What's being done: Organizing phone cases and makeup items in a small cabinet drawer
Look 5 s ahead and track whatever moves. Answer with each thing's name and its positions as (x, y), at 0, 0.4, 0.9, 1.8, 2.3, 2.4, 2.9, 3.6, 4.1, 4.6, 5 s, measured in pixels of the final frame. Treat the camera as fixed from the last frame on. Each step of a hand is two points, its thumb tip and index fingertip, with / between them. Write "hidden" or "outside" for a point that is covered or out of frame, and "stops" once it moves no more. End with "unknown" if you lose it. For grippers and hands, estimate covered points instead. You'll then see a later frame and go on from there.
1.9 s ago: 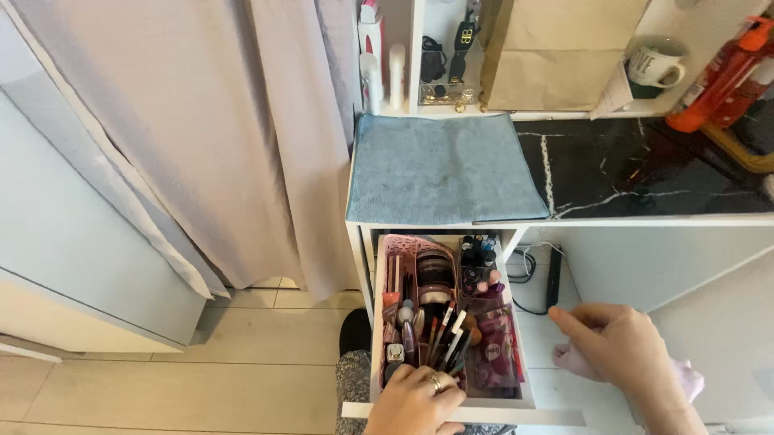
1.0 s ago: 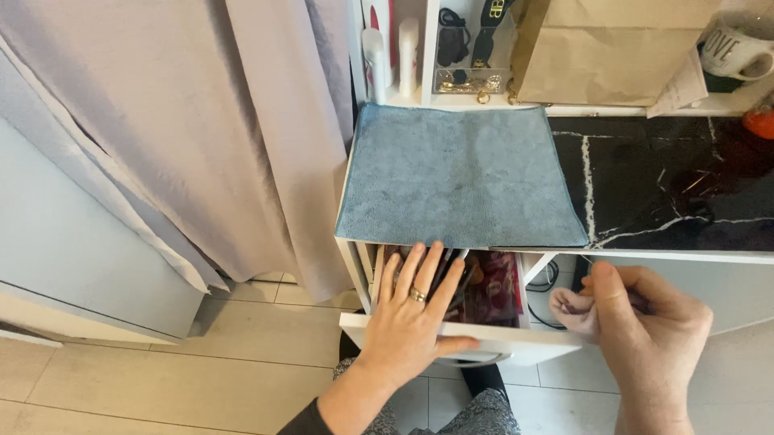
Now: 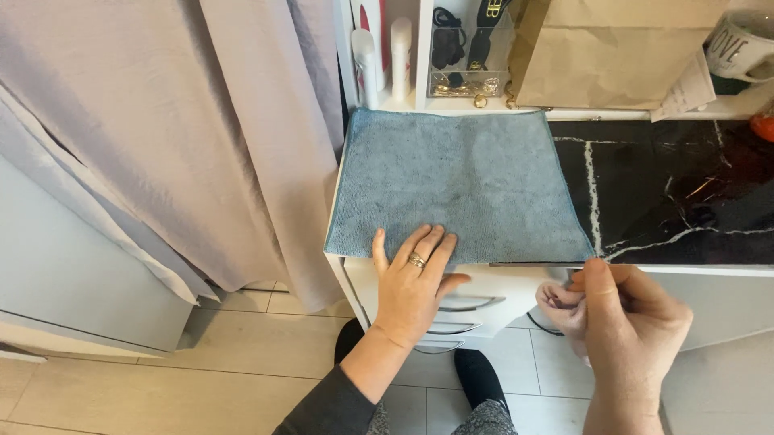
white second drawer: (443, 329) (443, 329) (448, 326) (437, 355) (439, 375) (438, 379) (435, 385) (438, 398) stops
pink cloth: (564, 309) (536, 338) (493, 380) (484, 415) (461, 376) (462, 375) (456, 393) (461, 394) (441, 357) (379, 343) (387, 343)
left hand: (467, 276)/(451, 238) (464, 271)/(450, 239) (408, 326)/(415, 304) (428, 369)/(424, 375) (434, 410)/(426, 411) (435, 416)/(422, 427) outside (426, 356)/(436, 357) (435, 343)/(443, 337) (358, 315)/(368, 307) (372, 313)/(374, 312)
right hand: (596, 261)/(583, 273) (557, 293)/(549, 305) (424, 332)/(436, 313) (458, 382)/(451, 371) (453, 327)/(454, 326) (459, 321)/(459, 321) (490, 319)/(459, 322) (507, 324)/(472, 323) (447, 340)/(445, 324) (462, 353)/(461, 343) (427, 350)/(459, 317)

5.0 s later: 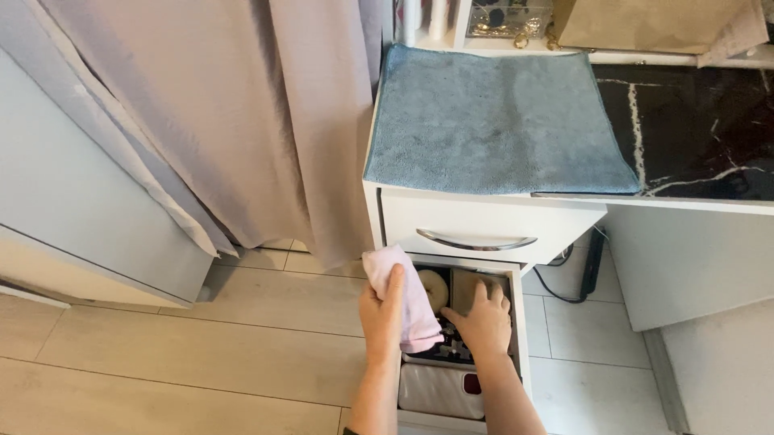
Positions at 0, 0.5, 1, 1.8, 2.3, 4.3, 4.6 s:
beige quilted wallet: (475, 288) (477, 280) (487, 299) (741, 155) (690, 144) stops
left hand: (396, 268)/(396, 270) (403, 267)/(403, 270) (408, 269)/(404, 268) (408, 264)/(406, 265) (404, 262)/(401, 265) (417, 261)/(409, 262) (416, 262)/(408, 263)
right hand: (444, 312)/(477, 282) (474, 295)/(490, 284) (533, 284)/(523, 275) (739, 182)/(728, 179) (687, 216)/(681, 236) unknown

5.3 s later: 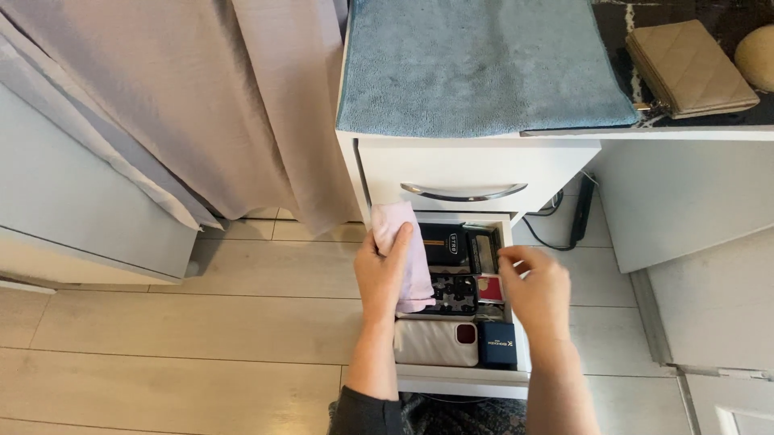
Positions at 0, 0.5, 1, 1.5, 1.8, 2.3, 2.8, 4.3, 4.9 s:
thin black makeup brush: hidden (465, 268) (495, 258) (698, 73) (662, 74) (640, 74) (634, 72) stops
black patterned phone case: (447, 294) (447, 294) (447, 294) (447, 294) (447, 294) (447, 294) (451, 293) (441, 47) (403, 74)
right hand: (503, 259)/(502, 252) (476, 279)/(464, 268) (518, 267)/(513, 258) (688, 151)/(690, 138) (677, 116)/(678, 103) (666, 117)/(673, 109) (470, 284)/(472, 264) (483, 88)/(485, 81) (483, 140)/(481, 135)

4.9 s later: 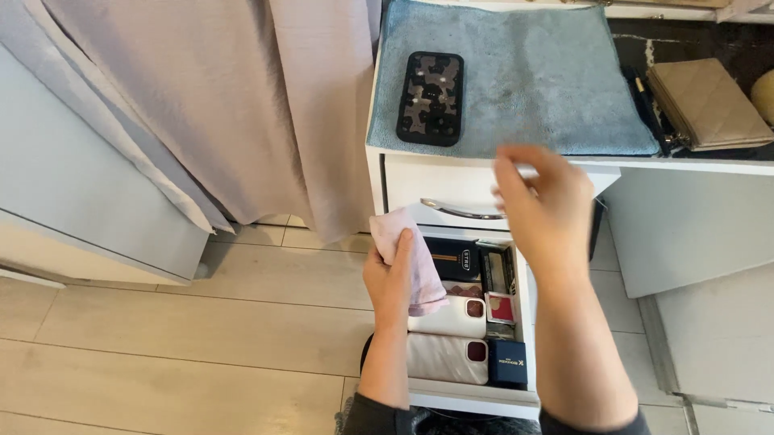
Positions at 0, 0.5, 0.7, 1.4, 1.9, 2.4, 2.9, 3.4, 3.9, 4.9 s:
pink cloth: (416, 260) (409, 261) (409, 264) (406, 265) (411, 265) (411, 265) (410, 263) (408, 263) (400, 263) (402, 264)
plain white phone case: (449, 317) (446, 313) (445, 316) (537, 234) (506, 102) (486, 95) stops
wavy cream phone case: (446, 359) (446, 359) (446, 359) (446, 359) (446, 359) (446, 359) (446, 359) (444, 356) (459, 346) (544, 91)
left hand: (406, 232)/(400, 234) (400, 233)/(395, 234) (402, 235)/(396, 235) (396, 233)/(392, 236) (404, 235)/(397, 239) (404, 237)/(396, 237) (403, 234)/(395, 236) (400, 233)/(394, 236) (389, 234)/(383, 236) (390, 234)/(386, 237)
right hand: (500, 163)/(497, 157) (470, 304)/(467, 291) (470, 306)/(466, 291) (561, 266)/(556, 254) (526, 125)/(531, 112) (489, 126)/(520, 105) (479, 298)/(480, 294) (474, 353)/(470, 338) (491, 337)/(486, 329) (585, 100)/(593, 93)

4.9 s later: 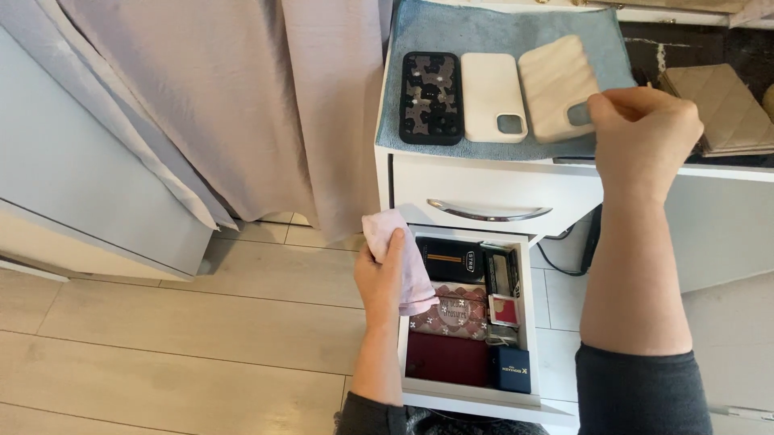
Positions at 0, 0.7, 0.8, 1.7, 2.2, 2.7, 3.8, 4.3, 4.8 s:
clear phone case with white bows: (450, 315) (450, 315) (448, 313) (457, 312) (655, 90) (501, 76) (494, 91) stops
burgundy phone case: (447, 359) (447, 359) (447, 359) (447, 359) (447, 359) (447, 359) (444, 356) (446, 356) (482, 333)
right hand: (598, 101)/(606, 94) (486, 298)/(485, 285) (469, 311)/(466, 295) (490, 312)/(484, 299) (679, 140)/(672, 130) (524, 76)/(526, 80) (470, 355)/(467, 336) (473, 358)/(468, 338) (520, 335)/(510, 324)

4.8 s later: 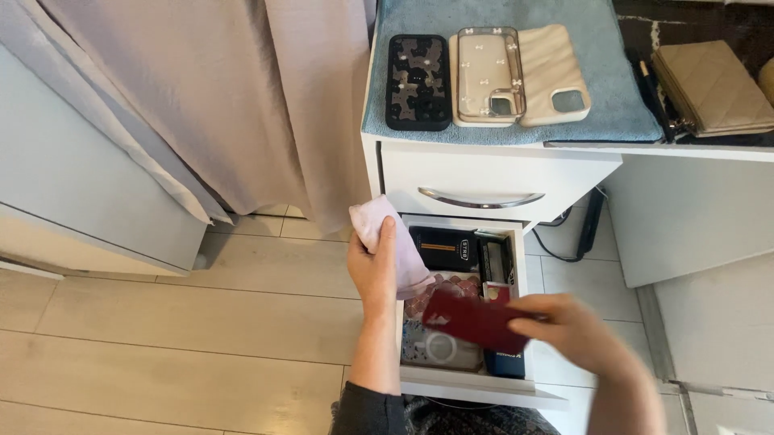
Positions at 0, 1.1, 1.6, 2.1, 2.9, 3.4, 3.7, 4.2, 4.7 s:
burgundy phone case: (476, 321) (547, 70) stops
clear phone case with blue flowers: (440, 347) (440, 347) (440, 347) (433, 345) (499, 290) (592, 57) (555, 56) (546, 60) (546, 60)
right hand: (514, 322)/(504, 312) (589, 106)/(605, 94) (453, 325)/(453, 307) (459, 339)/(459, 319) (545, 291)/(537, 284) (623, 97)/(634, 74) (580, 71)/(596, 54) (604, 168)/(607, 158) (504, 338)/(501, 326)

